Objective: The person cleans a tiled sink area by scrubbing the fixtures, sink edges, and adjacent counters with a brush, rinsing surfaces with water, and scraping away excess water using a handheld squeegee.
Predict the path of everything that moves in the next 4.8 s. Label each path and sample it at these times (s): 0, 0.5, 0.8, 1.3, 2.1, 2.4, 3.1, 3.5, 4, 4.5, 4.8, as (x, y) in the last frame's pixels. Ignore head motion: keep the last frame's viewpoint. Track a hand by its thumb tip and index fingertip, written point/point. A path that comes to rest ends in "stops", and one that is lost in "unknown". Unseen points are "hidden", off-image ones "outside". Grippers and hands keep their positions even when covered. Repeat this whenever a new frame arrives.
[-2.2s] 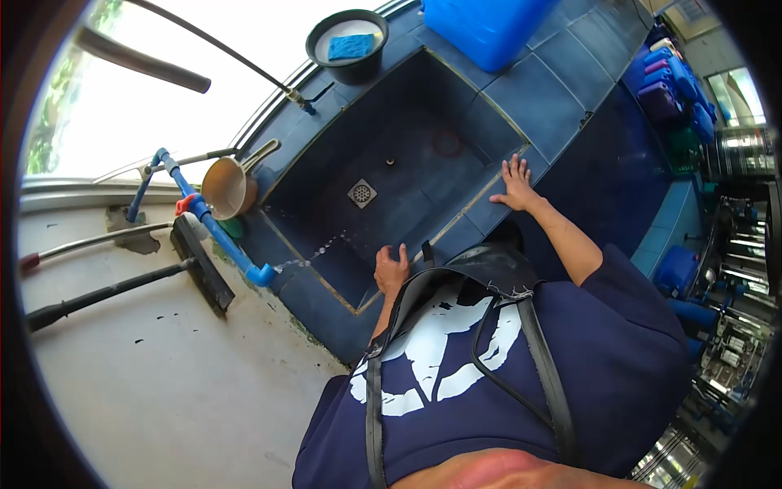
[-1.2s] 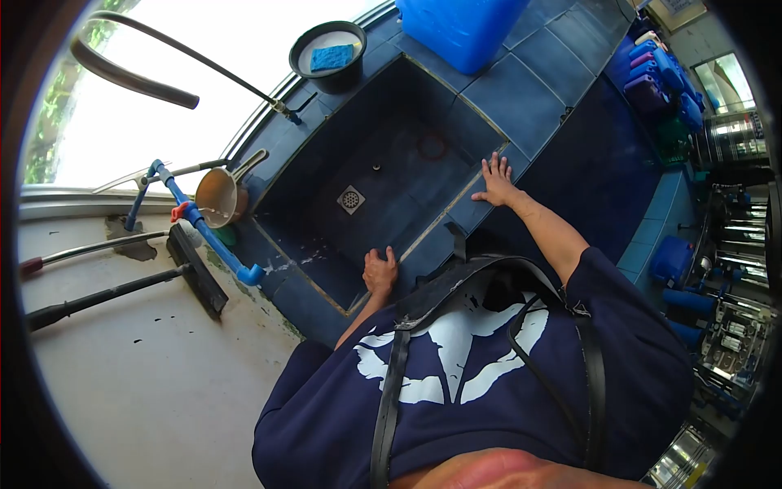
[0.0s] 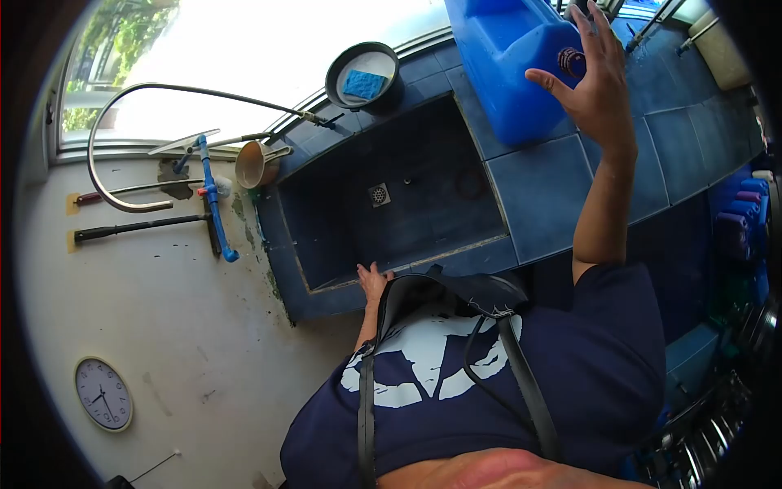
blue plastic jerrycan: (516, 61) (543, 70) (546, 78) (585, 102) (634, 148) (638, 137) (652, 96) (650, 103) stops
white handheld squeegee: (213, 144) (213, 144) (213, 144) (213, 144) (203, 146) (213, 149) (163, 260) (328, 243) (459, 162) (516, 143) (540, 111)
left hand: (391, 273)/(371, 261) (411, 280)/(365, 272) (411, 279)/(366, 273) (397, 281)/(360, 271) (177, 150)/(171, 159) (185, 150)/(187, 157) (141, 300)/(145, 303) (306, 235)/(304, 232) (468, 179)/(456, 164) (459, 178)/(459, 158) (494, 135)/(501, 116)
right hand: (536, 66)/(573, 10) (524, 97)/(564, 31) (531, 92)/(572, 33) (604, 154)/(636, 92) (653, 173)/(691, 151) (664, 176)/(700, 147) (683, 115)/(709, 89) (436, 182)/(446, 140) (476, 146)/(483, 165) (558, 115)/(568, 124) (565, 142)/(587, 141)

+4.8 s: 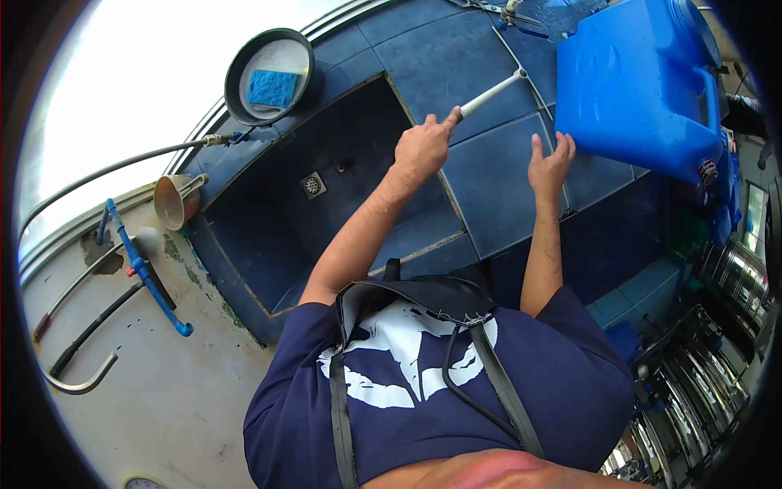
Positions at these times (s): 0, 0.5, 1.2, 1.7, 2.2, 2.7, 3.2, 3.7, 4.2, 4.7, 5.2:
white handheld squeegee: (499, 88) (340, 190) (356, 159) (344, 208) (322, 225) (312, 240) (324, 193) (449, 69) (413, 40) (421, 82) (467, 24)
metal tongs: (486, 7) (486, 7) (457, 11) (404, 61) (233, 187) (204, 157) stops
left hand: (450, 134)/(457, 107) (306, 266)/(305, 238) (339, 259)/(329, 233) (344, 285)/(333, 263) (331, 285)/(320, 266) (316, 291)/(305, 273) (316, 266)/(307, 245) (435, 206)/(405, 160) (373, 261)/(352, 242) (359, 270)/(348, 260) (357, 270)/(346, 260)
right hand: (535, 136)/(560, 132) (505, 104)/(524, 91) (452, 13)/outside (405, 63)/(396, 58) (234, 190)/(234, 188) (193, 172)/(190, 163) (341, 234)/(342, 225) (442, 118)/(459, 91) (426, 83)/(427, 52) (437, 133)/(440, 101) (476, 55)/(475, 34)

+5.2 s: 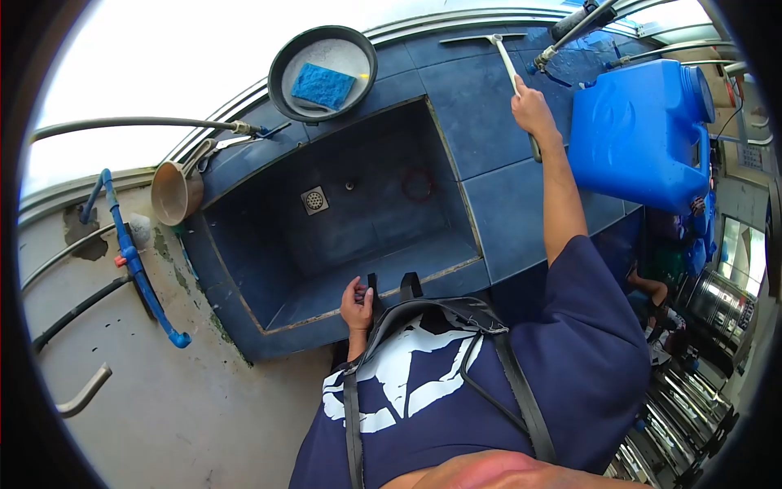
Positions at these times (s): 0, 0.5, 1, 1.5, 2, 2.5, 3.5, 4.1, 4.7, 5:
blue plastic jerrycan: (639, 134) (639, 134) (639, 134) (639, 134) (639, 134) (639, 134) (639, 134) (631, 138) (595, 145) (523, 63)
white handheld squeegee: (508, 65) (493, 75) (456, 174) (514, 126) (507, 121) (525, 120) (520, 177) (434, 231) (360, 266) (373, 253)
left hand: (369, 289)/(358, 278) (373, 290)/(363, 279) (373, 290)/(364, 278) (411, 227)/(410, 211) (464, 164)/(448, 154) (473, 145)/(462, 139) (459, 212)/(469, 187) (365, 273)/(374, 248) (331, 320)/(323, 301) (339, 320)/(331, 301)
right hand: (516, 95)/(516, 76) (480, 108)/(497, 87) (448, 221)/(464, 191) (488, 140)/(508, 134) (544, 121)/(548, 104) (553, 136)/(553, 137) (654, 171)/(672, 168) (692, 130)/(702, 126) (676, 146)/(683, 117) (583, 9)/outside

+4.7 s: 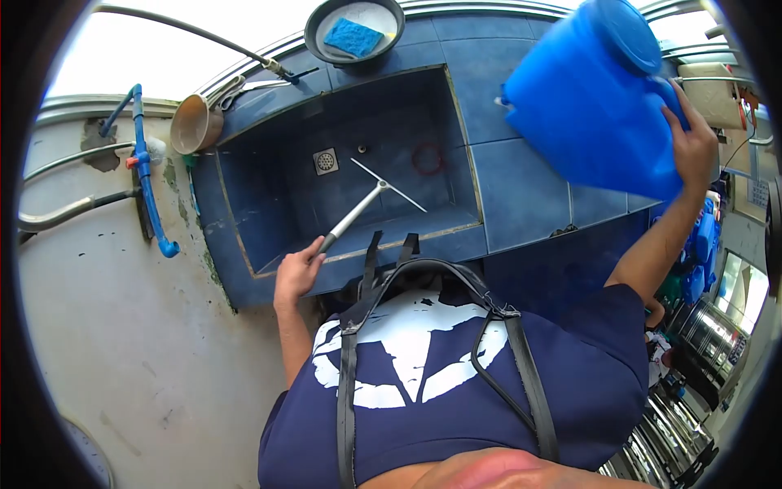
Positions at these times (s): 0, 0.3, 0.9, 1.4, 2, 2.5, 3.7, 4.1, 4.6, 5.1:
blue plastic jerrycan: (594, 104) (530, 31) (489, 28) outside stops
white handheld squeegee: (362, 205) (377, 192) (470, 168) (594, 127) (452, 140) (528, 157) (436, 186) (381, 211) (231, 282) (252, 261)
left hand: (323, 255)/(320, 236) (331, 254)/(327, 234) (400, 211)/(407, 186) (561, 132)/(563, 121) (397, 170)/(403, 150) (481, 178)/(487, 159) (366, 236)/(375, 213) (322, 255)/(328, 234) (271, 341)/(265, 342) (287, 310)/(281, 314)
right hand: (668, 106)/(672, 79) outside outside (535, 227)/(561, 230) (533, 230)/(560, 231) (531, 229)/(560, 233) (528, 235)/(556, 228) (530, 235)/(557, 227) (384, 104)/(390, 77) (223, 188)/(210, 181)

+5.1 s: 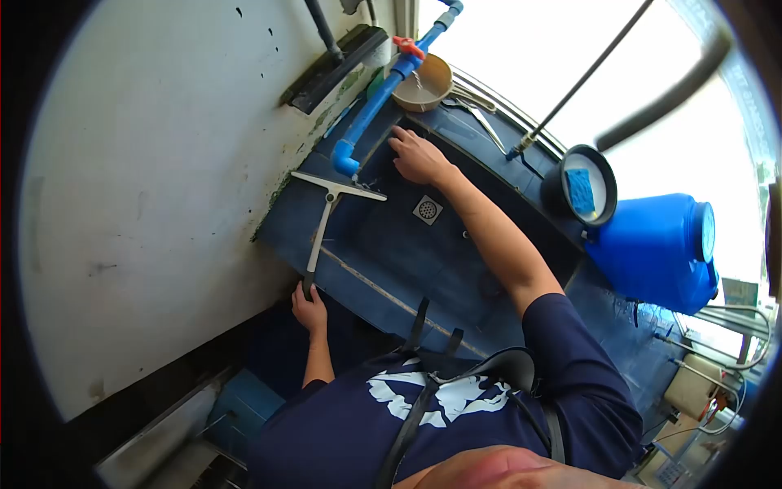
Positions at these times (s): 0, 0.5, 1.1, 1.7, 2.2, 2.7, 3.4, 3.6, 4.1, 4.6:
green scrub brush: (375, 86) (384, 77) (375, 163) (454, 234) (409, 277) (408, 280) (395, 274) (391, 272) (405, 276) (406, 275)
blue sponge: (579, 191) (579, 191) (579, 191) (579, 191) (565, 172) (588, 217) (659, 371) (666, 375) (594, 270) (596, 203)
left hand: (313, 286)/(301, 282) (342, 268)/(329, 263) (345, 268)/(336, 263) (465, 254)/(445, 228) (418, 287)/(407, 269) (415, 287)/(410, 271) (403, 281)/(401, 270) (398, 279)/(395, 267) (415, 283)/(411, 273) (416, 278)/(410, 267)
right hand: (398, 161)/(393, 142) (371, 97)/(373, 89) (383, 167)/(382, 148) (470, 236)/(488, 217) (559, 186)/(567, 164) (578, 232)/(605, 208) (664, 364)/(658, 374) (673, 367)/(666, 376) (598, 281)/(619, 277) (559, 232)/(586, 221)

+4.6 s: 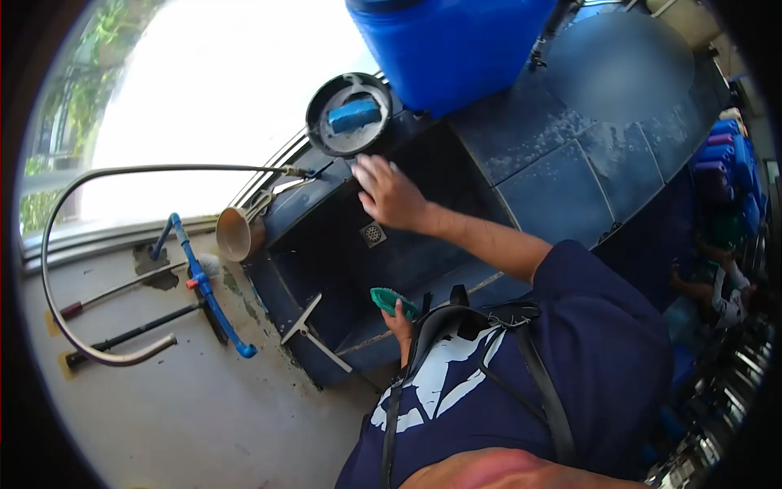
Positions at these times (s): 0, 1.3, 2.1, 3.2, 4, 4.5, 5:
green scrub brush: (393, 302) (534, 238) hidden (519, 235) (522, 236) (523, 244) (563, 229)
left hand: (396, 299)/(388, 295) outside (437, 457)/(426, 433) (419, 271)/(401, 267) (476, 307)/(460, 272) (493, 291)/(497, 257) (504, 299)/(498, 261)
right hand: (360, 187)/(352, 154) (524, 250)/(550, 231) (515, 245)/(536, 226) (508, 246)/(531, 226) (512, 251)/(532, 227) (525, 265)/(533, 233) (562, 248)/(573, 227)

